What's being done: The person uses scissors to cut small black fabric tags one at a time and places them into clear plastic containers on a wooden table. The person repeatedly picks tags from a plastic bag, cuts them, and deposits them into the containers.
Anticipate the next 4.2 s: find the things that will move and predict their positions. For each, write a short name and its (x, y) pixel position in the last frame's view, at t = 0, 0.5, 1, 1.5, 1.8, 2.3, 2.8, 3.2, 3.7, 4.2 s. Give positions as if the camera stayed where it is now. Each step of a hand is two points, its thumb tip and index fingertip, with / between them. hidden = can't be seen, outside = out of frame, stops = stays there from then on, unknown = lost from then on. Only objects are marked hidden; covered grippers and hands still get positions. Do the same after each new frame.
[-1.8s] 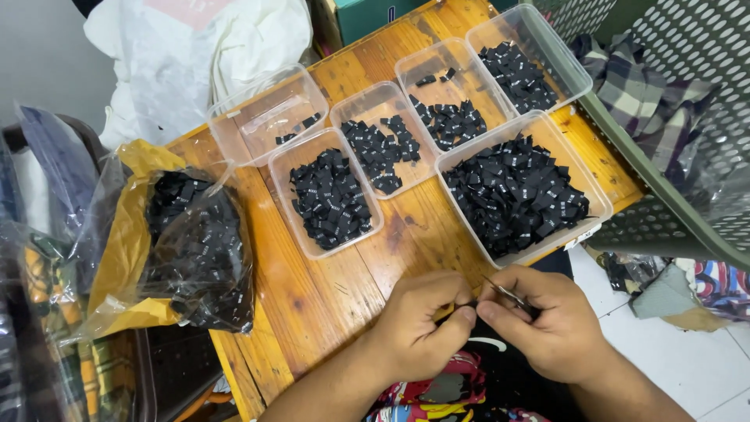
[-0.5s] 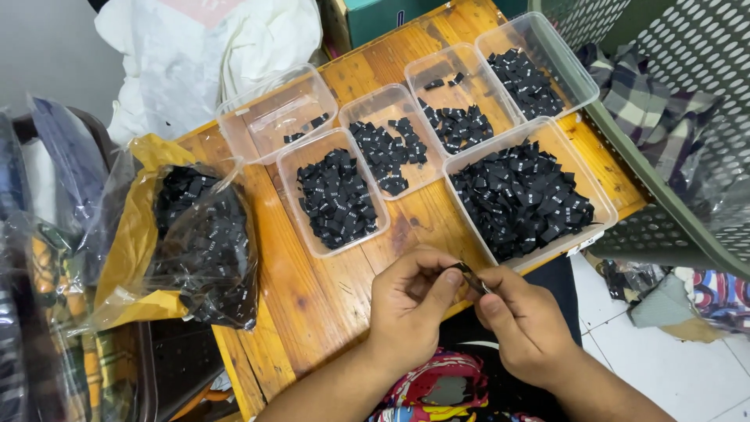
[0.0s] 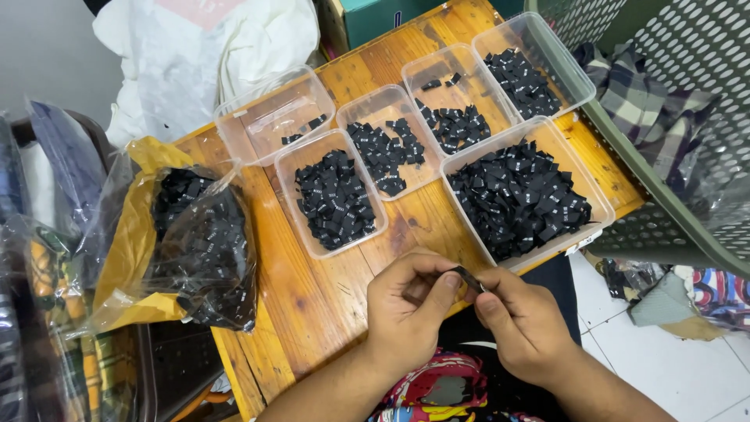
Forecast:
small black thread snips: (473, 282) (473, 282) (479, 279) (473, 283) (473, 283) (474, 281) (577, 228) (659, 185) (569, 199) (557, 189)
left hand: (455, 274)/(455, 272) (453, 276)/(455, 273) (453, 276)/(452, 272) (453, 277)/(453, 277) (454, 277)/(453, 277) (454, 276)/(454, 276) (398, 224)/(402, 218) (346, 202)/(346, 197) (445, 241)/(446, 225) (459, 251)/(462, 235)
right hand: (483, 296)/(472, 300) (482, 297)/(470, 298) (491, 289)/(475, 301) (484, 293)/(471, 301) (483, 294)/(470, 299) (487, 292)/(474, 301) (558, 254)/(529, 253) (621, 185)/(641, 195) (571, 207)/(585, 211) (560, 200)/(579, 201)

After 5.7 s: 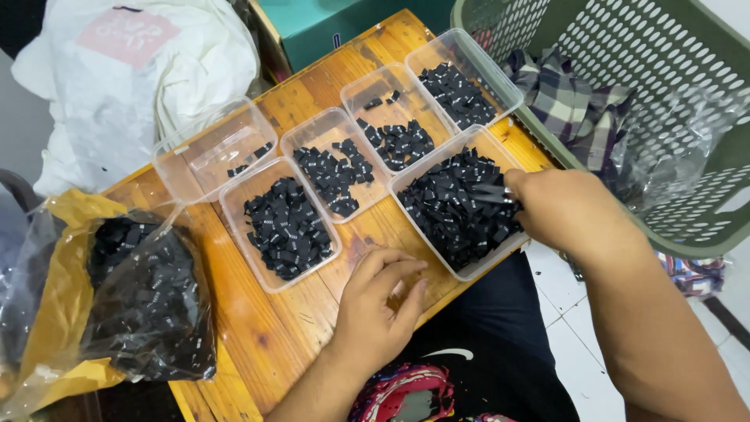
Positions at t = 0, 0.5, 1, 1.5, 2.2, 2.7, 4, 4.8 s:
small black thread snips: (504, 195) (529, 184) (490, 197) (494, 186) (501, 169) (497, 207) (507, 196) (517, 186)
left hand: (422, 280)/(426, 264) (432, 254)/(437, 243) (437, 216)/(446, 217) (407, 200)/(426, 205) (417, 202)/(430, 212) (416, 202)/(431, 211) (440, 211)/(457, 207) (464, 215)/(462, 201)
right hand: (531, 217)/(530, 204) (512, 208)/(531, 200) (470, 215)/(481, 208) (467, 230)/(467, 199) (476, 200)/(496, 188) (472, 235)/(485, 221) (467, 224)/(497, 218) (469, 210)/(510, 206)

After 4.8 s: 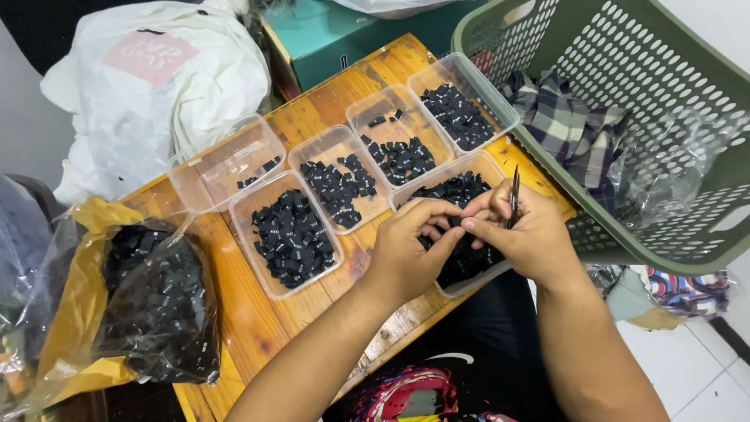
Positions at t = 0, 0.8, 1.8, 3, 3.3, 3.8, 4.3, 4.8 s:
small black thread snips: (513, 200) (535, 203) (495, 244) (465, 222) (466, 225) (465, 231) (478, 244) (464, 246)
large clear plastic container of black tags: (458, 223) (458, 223) (458, 223) (458, 223) (458, 223) (468, 212) (441, 255) (425, 250)
small black fabric tag: (455, 220) (456, 215) (448, 242) (445, 212) (451, 214) (455, 222) (452, 230) (449, 235)
left hand: (463, 227)/(460, 214) (454, 223)/(457, 205) (444, 250)/(443, 239) (440, 215)/(445, 213) (445, 218)/(449, 215) (448, 228)/(453, 227) (444, 231)/(448, 232) (446, 240)/(451, 243)
right hand: (468, 223)/(506, 219) (496, 205)/(509, 223) (455, 249)/(456, 241) (475, 226)/(462, 224) (477, 229)/(465, 236) (473, 242)/(463, 237) (478, 255)/(475, 238) (477, 261)/(461, 255)

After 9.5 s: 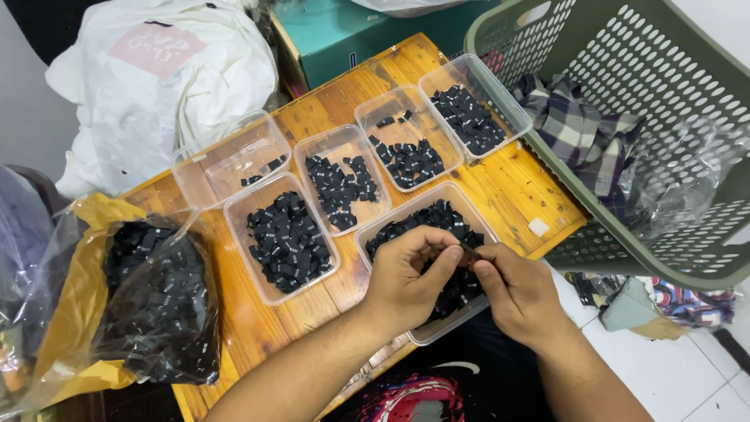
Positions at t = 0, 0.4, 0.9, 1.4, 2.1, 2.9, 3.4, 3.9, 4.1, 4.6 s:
small black thread snips: (472, 254) (475, 254) (472, 253) (490, 248) (491, 245) (492, 243) (491, 244) (492, 246) (497, 265) (502, 270)
small black fabric tag: (463, 246) (463, 244) (461, 245) (466, 245) (463, 251) (474, 252) (465, 245) (460, 252) (468, 269) (474, 276)
left hand: (458, 250)/(463, 250) (458, 248)/(463, 249) (459, 245)/(464, 246) (458, 244)/(460, 241) (459, 249)/(462, 240) (467, 255)/(471, 248) (462, 252)/(461, 237) (459, 255)/(448, 255) (455, 264)/(455, 263) (468, 273)/(467, 272)
right hand: (480, 266)/(471, 263) (484, 265)/(471, 261) (483, 255)/(468, 267) (501, 251)/(475, 261) (503, 252)/(478, 261) (505, 252)/(481, 260) (502, 253)/(477, 253) (499, 259)/(478, 250) (478, 277)/(479, 263) (471, 282)/(477, 274)

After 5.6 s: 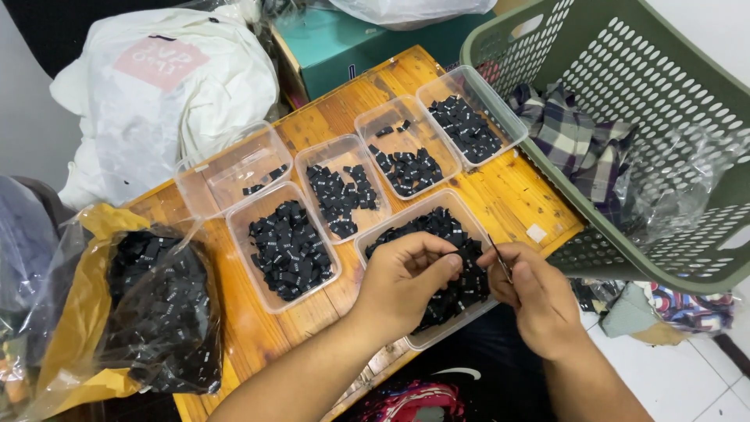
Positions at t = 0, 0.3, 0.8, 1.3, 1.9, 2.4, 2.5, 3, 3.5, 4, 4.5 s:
small black thread snips: (503, 263) (488, 265) (506, 244) (497, 236) (489, 259) (494, 264) (495, 263) (507, 261) (501, 247) (492, 249) (487, 265)
large clear plastic container of black tags: (430, 267) (430, 267) (430, 267) (430, 267) (430, 267) (430, 267) (430, 267) (430, 267) (424, 279) (407, 285) (402, 285)
small black fabric tag: (456, 252) (458, 248) (325, 231) hidden hidden hidden hidden hidden hidden hidden hidden
small black fabric tag: hidden hidden hidden hidden hidden (397, 255) (371, 247) hidden hidden hidden hidden
left hand: (458, 260)/(461, 259) (455, 256)/(457, 256) (322, 237)/(327, 235) (294, 264)/(273, 276) (396, 264)/(405, 272) (386, 258)/(399, 249) (363, 254)/(374, 244) (307, 265)/(304, 243) (370, 273)/(391, 262) (389, 310)/(397, 290) (424, 314)/(421, 293)
right hand: (514, 266)/(482, 261) (502, 267)/(470, 277) (522, 246)/(491, 252) (507, 249)/(486, 248) (470, 268)/(470, 259) (471, 271)/(473, 263) (471, 269)/(475, 262) (478, 261)/(484, 258) (472, 246)/(497, 268) (465, 242)/(478, 242) (454, 266)/(485, 282)

